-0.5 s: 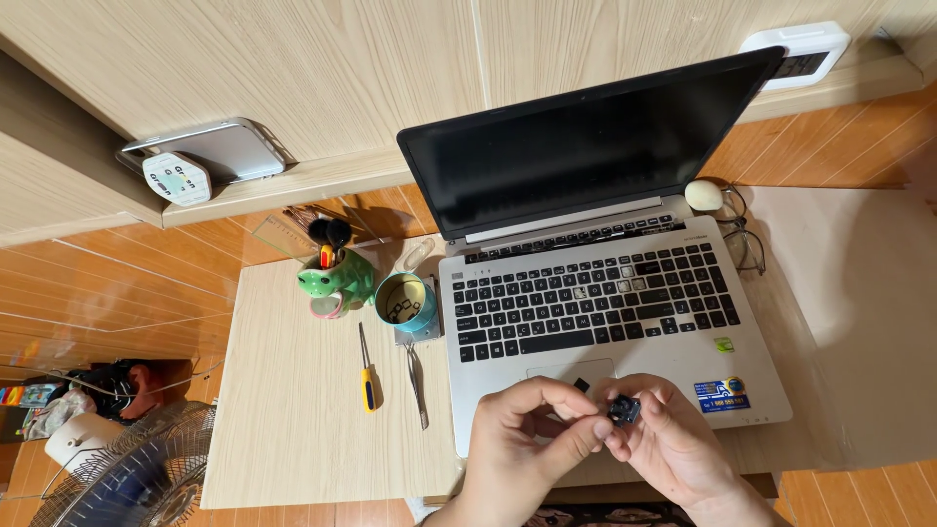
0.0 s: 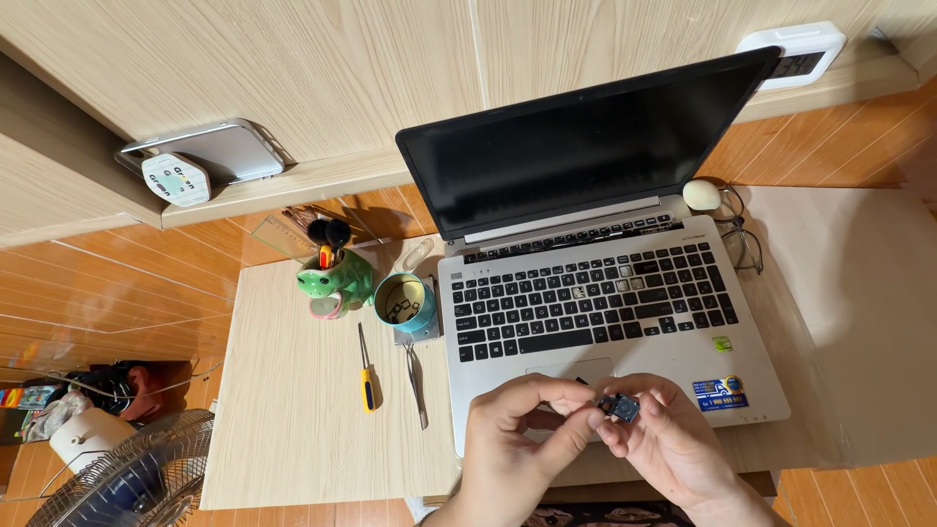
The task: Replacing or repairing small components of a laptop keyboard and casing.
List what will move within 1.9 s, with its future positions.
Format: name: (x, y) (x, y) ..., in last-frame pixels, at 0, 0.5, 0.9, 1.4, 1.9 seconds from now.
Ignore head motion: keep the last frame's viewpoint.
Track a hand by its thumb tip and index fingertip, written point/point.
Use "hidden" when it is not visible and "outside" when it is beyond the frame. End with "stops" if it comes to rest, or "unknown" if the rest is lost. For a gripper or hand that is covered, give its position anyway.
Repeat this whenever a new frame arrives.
left hand: (593, 416)/(590, 393) (598, 417)/(597, 396) (601, 418)/(598, 399) (614, 432)/(615, 405) (608, 439)/(619, 402)
right hand: (651, 398)/(608, 391) (650, 401)/(608, 387) (648, 399)/(612, 385) (645, 403)/(614, 385) (638, 414)/(631, 389)

